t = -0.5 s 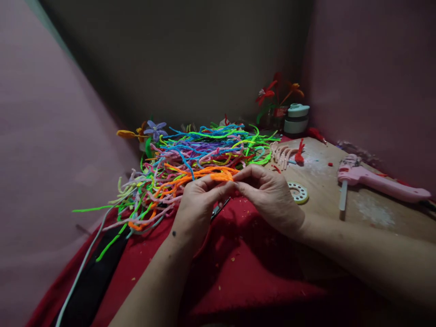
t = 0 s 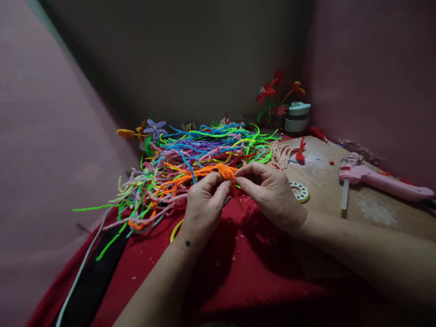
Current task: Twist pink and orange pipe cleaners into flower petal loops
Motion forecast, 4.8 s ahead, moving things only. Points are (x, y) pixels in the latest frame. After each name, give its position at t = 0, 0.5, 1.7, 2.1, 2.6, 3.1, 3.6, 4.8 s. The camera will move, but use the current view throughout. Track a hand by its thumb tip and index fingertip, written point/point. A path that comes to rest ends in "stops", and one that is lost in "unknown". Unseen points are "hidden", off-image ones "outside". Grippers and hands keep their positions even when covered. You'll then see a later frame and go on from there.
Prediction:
orange pipe cleaner petal with twisted stem: (230, 179) (231, 177) (237, 189) (242, 198) (238, 200) (239, 205) (243, 206) (246, 187)
left hand: (233, 183)/(234, 187) (230, 187)/(233, 194) (232, 179)/(230, 172) (228, 180)/(230, 182) (229, 179)/(233, 175) (235, 186)/(232, 191) stops
right hand: (238, 180)/(234, 179) (235, 180)/(233, 179) (236, 176)/(239, 180) (235, 189)/(234, 190) (227, 195)/(242, 204) (226, 200)/(236, 208) (229, 200)/(240, 208) (235, 172)/(247, 185)

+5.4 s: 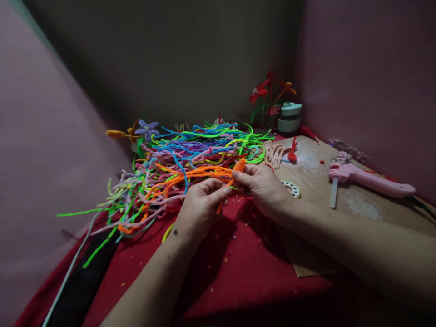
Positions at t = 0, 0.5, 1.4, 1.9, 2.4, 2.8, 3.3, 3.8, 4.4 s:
orange pipe cleaner petal with twisted stem: (231, 182) (237, 178) (237, 172) (235, 178) (229, 187) (231, 197) (231, 200) (232, 188) (226, 186)
left hand: (234, 187)/(231, 194) (238, 195)/(236, 200) (230, 183)/(230, 189) (234, 186)/(228, 193) (223, 182)/(224, 180) (225, 185)/(225, 192) (221, 178)/(220, 188) (231, 188)/(228, 193) (225, 186)/(225, 188)
right hand: (229, 172)/(234, 179) (231, 169)/(237, 178) (234, 161)/(242, 171) (229, 171)/(236, 179) (223, 187)/(230, 195) (228, 195)/(233, 201) (224, 196)/(233, 203) (227, 181)/(233, 187) (227, 185)/(229, 188)

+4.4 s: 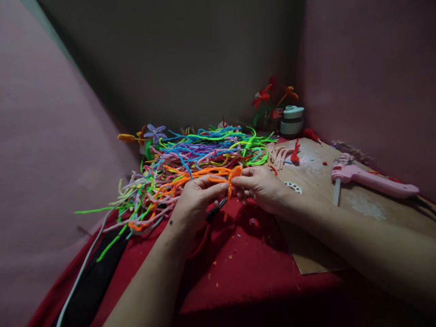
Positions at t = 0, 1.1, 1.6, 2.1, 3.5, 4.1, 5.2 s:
orange pipe cleaner petal with twisted stem: (230, 186) (232, 181) (231, 186) (235, 177) (238, 175) (234, 172) (227, 191)
left hand: (230, 186)/(230, 188) (229, 185)/(231, 188) (232, 191)/(231, 198) (231, 187)/(229, 194) (230, 190)/(232, 192) (235, 183)/(235, 198) (228, 181)/(225, 192)
right hand: (231, 185)/(233, 188) (234, 185)/(233, 187) (233, 186)/(230, 189) (232, 186)/(239, 188) (234, 182)/(240, 184) (228, 177)/(232, 185) (223, 197)/(230, 203)

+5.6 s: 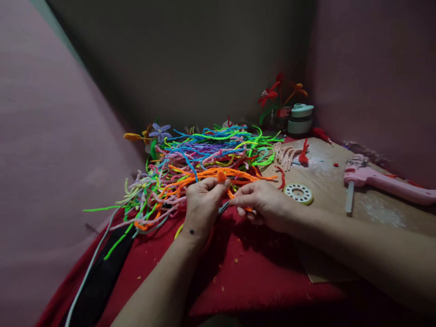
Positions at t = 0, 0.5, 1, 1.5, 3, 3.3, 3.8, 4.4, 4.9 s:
orange pipe cleaner petal with twisted stem: (230, 193) (219, 186) (236, 199) (232, 201) (287, 144) stops
long orange pipe cleaner: hidden hidden hidden hidden hidden hidden (217, 171) (218, 133) (247, 179)
left hand: (231, 181)/(223, 197) (220, 174)/(216, 184) (234, 179)/(230, 189) (225, 177)/(224, 182) (191, 169)/(193, 168) (203, 180)/(206, 177) (204, 177)/(208, 180) (205, 172)/(208, 167) (207, 167)/(210, 168)
right hand: (232, 202)/(239, 208) (229, 191)/(228, 211) (232, 197)/(234, 201) (229, 204)/(236, 207) (287, 143)/(286, 138) (275, 143)/(278, 135) (229, 175)/(223, 174) (250, 149)/(248, 159) (241, 179)/(244, 185)

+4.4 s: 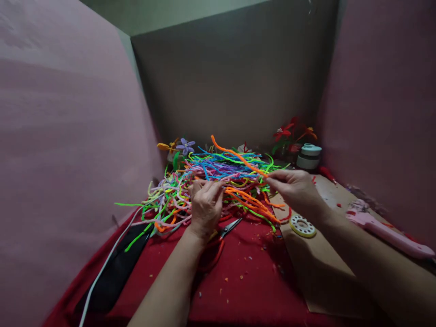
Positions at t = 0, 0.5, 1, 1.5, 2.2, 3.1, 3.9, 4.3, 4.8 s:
long orange pipe cleaner: (244, 162) (263, 203) (303, 250) (322, 259) (288, 255) (306, 262) (304, 265) (304, 266) (305, 268)
scissors with red and yellow handles: (225, 231) (225, 231) (225, 231) (225, 231) (225, 231) (220, 239) (230, 223) (231, 223) (232, 226)
left hand: (226, 190)/(229, 186) (233, 187)/(233, 188) (235, 189)/(237, 188) (238, 190)/(236, 192) (247, 201)/(243, 208) (208, 248)/(215, 238) (218, 237)/(224, 216) (217, 239)/(225, 218) (218, 246)/(226, 223)
right hand: (268, 179)/(265, 186) (257, 202)/(258, 207) (251, 204)/(256, 214) (254, 207)/(261, 217) (253, 210)/(250, 212) (262, 201)/(267, 209) (259, 205)/(255, 208) (258, 208)/(256, 212) (256, 209)/(256, 213)

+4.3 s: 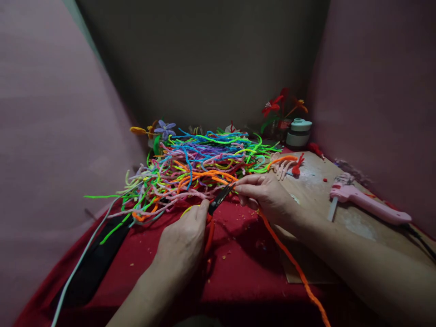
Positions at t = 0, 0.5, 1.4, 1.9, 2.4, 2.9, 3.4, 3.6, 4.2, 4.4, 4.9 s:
long orange pipe cleaner: (281, 245) (282, 247) (281, 247) (277, 250) (277, 250) (266, 241) (266, 238) (265, 240) (267, 242) (268, 242) (268, 239)
scissors with red and yellow handles: (213, 207) (213, 211) (208, 212) (205, 215) (205, 215) (205, 215) (205, 215) (205, 215) (205, 215) (205, 217) (190, 219)
left hand: (197, 225)/(206, 203) (198, 232)/(208, 208) (194, 233)/(204, 212) (213, 199)/(218, 197) (229, 173)/(229, 183) (223, 173)/(225, 180) (232, 183)/(228, 192) (231, 182)/(226, 192) (217, 200)/(215, 202) (196, 224)/(196, 225) (184, 232)/(191, 217)

